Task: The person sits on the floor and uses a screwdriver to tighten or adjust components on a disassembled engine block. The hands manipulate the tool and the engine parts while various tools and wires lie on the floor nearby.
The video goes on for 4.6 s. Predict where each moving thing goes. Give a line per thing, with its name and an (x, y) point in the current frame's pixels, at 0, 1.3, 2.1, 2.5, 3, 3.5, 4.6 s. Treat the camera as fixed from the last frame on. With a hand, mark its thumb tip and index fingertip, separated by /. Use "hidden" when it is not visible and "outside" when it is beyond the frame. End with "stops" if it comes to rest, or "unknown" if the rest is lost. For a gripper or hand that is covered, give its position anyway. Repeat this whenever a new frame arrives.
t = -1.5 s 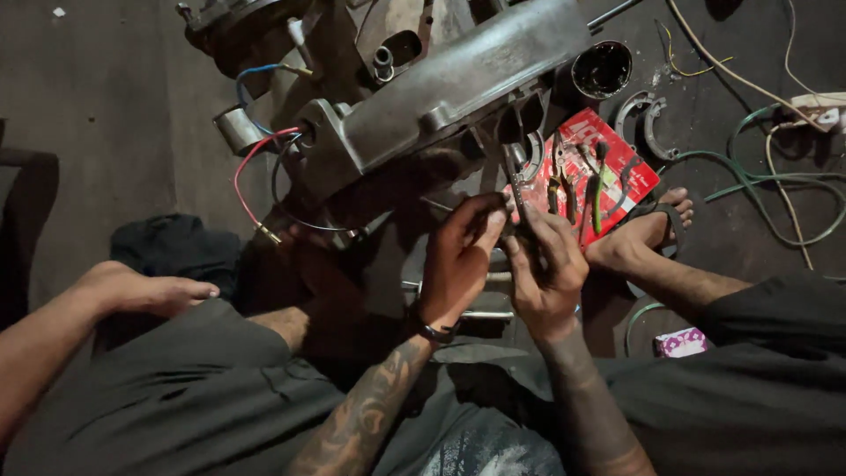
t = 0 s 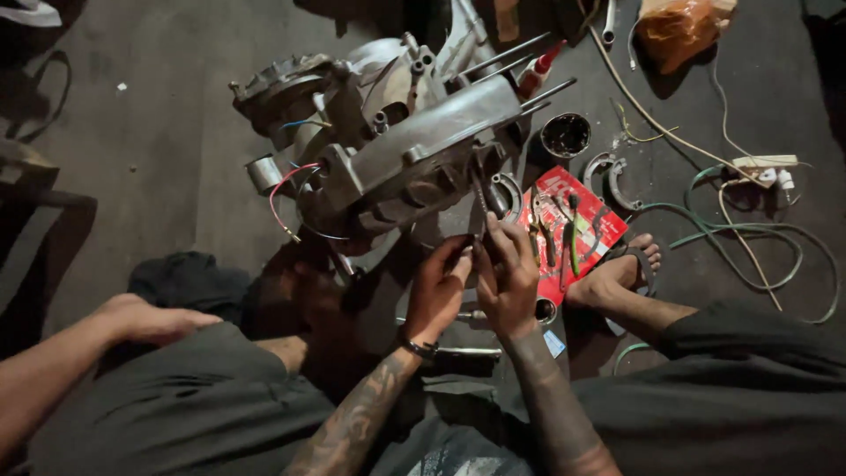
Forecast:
screwdriver: (485, 214) (488, 215) (492, 213) (491, 211) (489, 214) (497, 227) (503, 224)
left hand: (468, 254)/(477, 236) (456, 251)/(463, 240) (467, 245)/(466, 238) (467, 245)/(466, 238) (461, 248)/(463, 246) (480, 246)/(484, 239) (489, 234)/(499, 227)
right hand: (479, 246)/(489, 215) (478, 242)/(489, 213) (490, 239)/(495, 208) (488, 237)/(493, 206) (487, 240)/(492, 208) (492, 249)/(499, 224) (505, 254)/(511, 227)

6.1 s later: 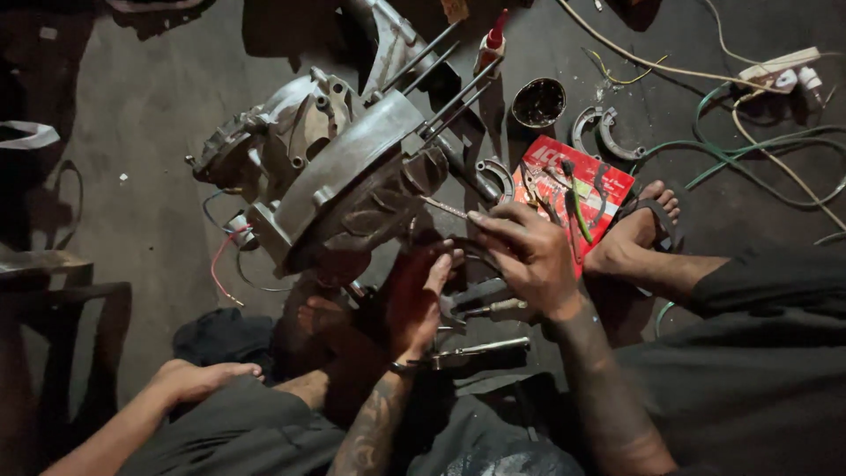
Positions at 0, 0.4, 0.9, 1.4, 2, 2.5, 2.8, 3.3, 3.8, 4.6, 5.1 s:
screwdriver: (473, 219) (470, 221) (456, 222) (445, 217) (441, 221) (454, 224) (453, 223) (457, 229) stops
left hand: (449, 254)/(456, 240) (448, 251)/(454, 236) (443, 254)/(448, 242) (450, 251)/(446, 248) (453, 247)/(448, 250) (453, 286)/(450, 284) (456, 264)/(453, 261) (456, 266)/(458, 256) (458, 261)/(451, 257) (458, 263)/(457, 253) (463, 262)/(460, 256)
right hand: (480, 240)/(473, 222) (484, 239)/(475, 224) (468, 239)/(462, 226) (453, 236)/(448, 222) (450, 243)/(442, 227) (468, 249)/(455, 227) (466, 243)/(455, 224) (462, 249)/(457, 229) stops

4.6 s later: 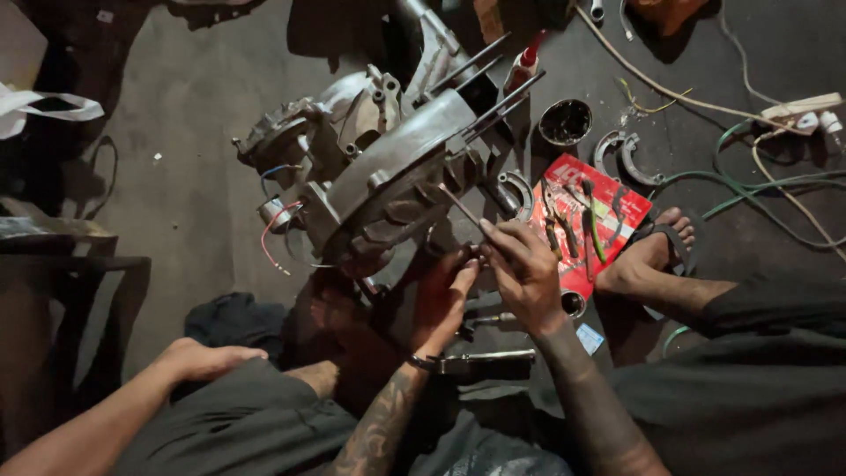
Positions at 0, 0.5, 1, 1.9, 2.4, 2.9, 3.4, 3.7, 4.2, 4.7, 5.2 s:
screwdriver: (482, 227) (480, 229) (483, 224) (477, 215) (475, 224) (476, 222) (473, 221) (469, 225) (476, 221) (476, 228) (519, 226)
left hand: (476, 260)/(475, 252) (481, 260)/(478, 255) (478, 257)/(472, 252) (481, 258)/(474, 253) (481, 258)/(470, 253) (473, 271)/(475, 255) (456, 283)/(454, 272) (484, 267)/(476, 257) (477, 282)/(472, 262) (470, 284)/(470, 275) (470, 254)/(467, 243)
right hand: (488, 247)/(482, 223) (482, 247)/(479, 226) (488, 241)/(483, 221) (482, 240)/(478, 216) (480, 245)/(475, 223) (484, 246)/(477, 224) (479, 248)/(473, 221) (475, 250)/(468, 222) (481, 249)/(475, 222) (478, 248)/(473, 226) (525, 247)/(522, 227)

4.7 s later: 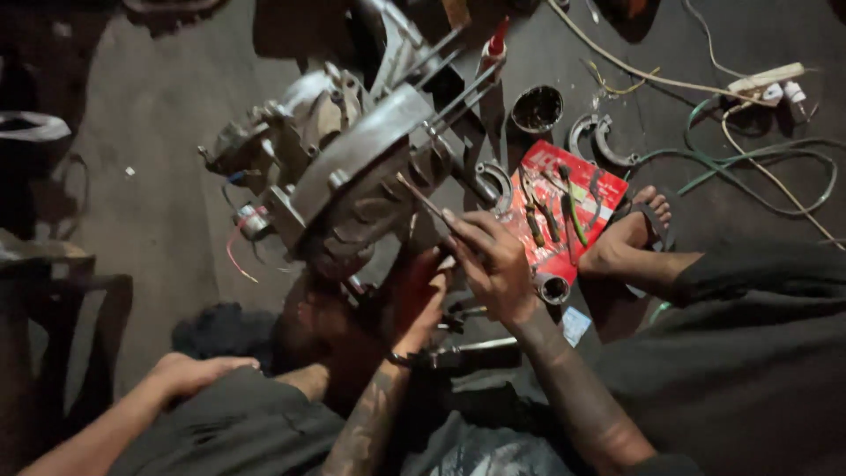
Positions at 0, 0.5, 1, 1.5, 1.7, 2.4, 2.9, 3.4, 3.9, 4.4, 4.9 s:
screwdriver: (444, 216) (487, 211) (528, 215) (540, 195) (532, 196) (487, 219) (468, 221) (462, 216) (462, 214) (458, 215) (456, 210)
grey metal engine block: (337, 157) (337, 157) (328, 149) (327, 136) (332, 139) (335, 162) (343, 153) (345, 159) (339, 150) stops
left hand: (452, 273)/(452, 264) (444, 242)/(442, 232) (356, 253)/(363, 252) (346, 237)/(352, 235) (345, 232)/(350, 233) (344, 243)/(357, 246) (385, 255)/(365, 241) (350, 279)/(368, 246) (368, 250)/(356, 242) (352, 247)/(361, 252) (351, 247)/(360, 251)
right hand: (448, 236)/(441, 215) (495, 232)/(490, 212) (540, 230)/(535, 208) (554, 219)/(549, 199) (548, 217)/(543, 196) (499, 230)/(494, 211) (473, 235)/(469, 214) (465, 233)/(465, 215) (463, 229)/(462, 210) (459, 233)/(457, 211) (457, 228)/(455, 207)

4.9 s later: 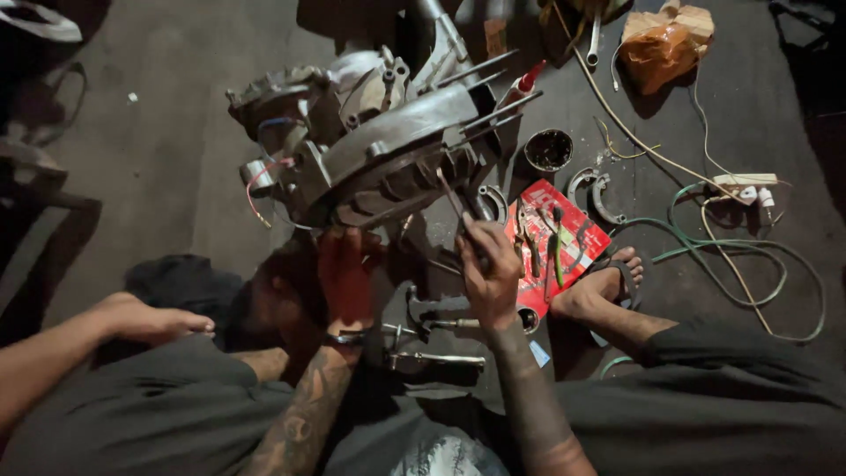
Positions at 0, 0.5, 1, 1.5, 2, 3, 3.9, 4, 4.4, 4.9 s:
screwdriver: (464, 218) (463, 215) (453, 210) (451, 213) (455, 208) (454, 230) (482, 206) (459, 202) (500, 223) (474, 223)
left hand: (352, 231)/(357, 238) (350, 229)/(355, 235) (354, 232)/(357, 238) (357, 235)/(354, 233) (366, 243)/(353, 230) (369, 240)/(360, 223) (344, 237)/(346, 241) (341, 237)/(346, 242) stops
right hand: (461, 236)/(464, 215) (458, 233)/(462, 213) (451, 232)/(456, 208) (449, 231)/(455, 208) (451, 230)/(457, 207) (452, 243)/(457, 219) (481, 228)/(476, 203) (477, 243)/(468, 207) (502, 230)/(494, 215) (480, 228)/(468, 222)

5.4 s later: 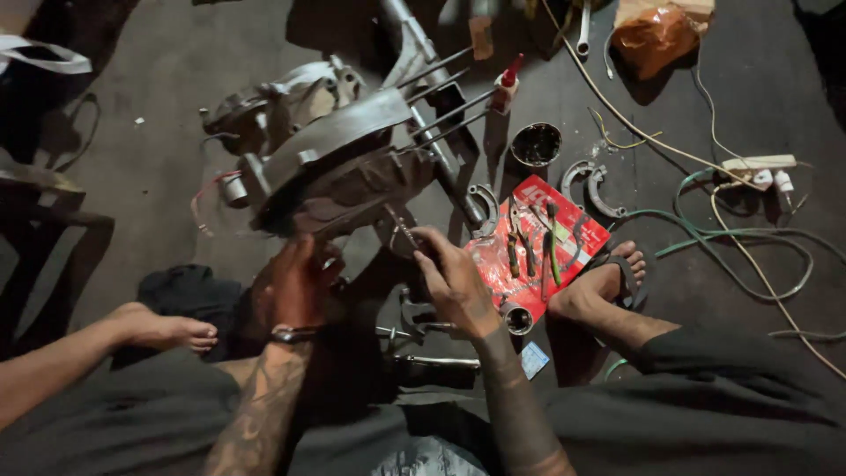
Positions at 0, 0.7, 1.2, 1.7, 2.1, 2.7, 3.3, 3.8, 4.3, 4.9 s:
screwdriver: (414, 242) (397, 254) (404, 238) (413, 241) (425, 234) (420, 233) (415, 230) (404, 217) (415, 225) (405, 214)
left hand: (311, 240)/(317, 245) (351, 251)/(354, 238) (407, 243)/(411, 236) (413, 234)/(422, 235) (412, 224)/(424, 222) (409, 221)/(419, 225) (414, 222)/(424, 226) (394, 218)/(406, 224) (405, 222)/(410, 213) (421, 230)/(426, 215)
right hand: (418, 256)/(408, 228) (398, 262)/(393, 242) (407, 243)/(404, 231) (418, 266)/(423, 228) (430, 267)/(435, 236) (420, 271)/(420, 238) (413, 260)/(412, 233) (407, 252)/(408, 221) (424, 237)/(418, 214) (415, 236)/(411, 212)

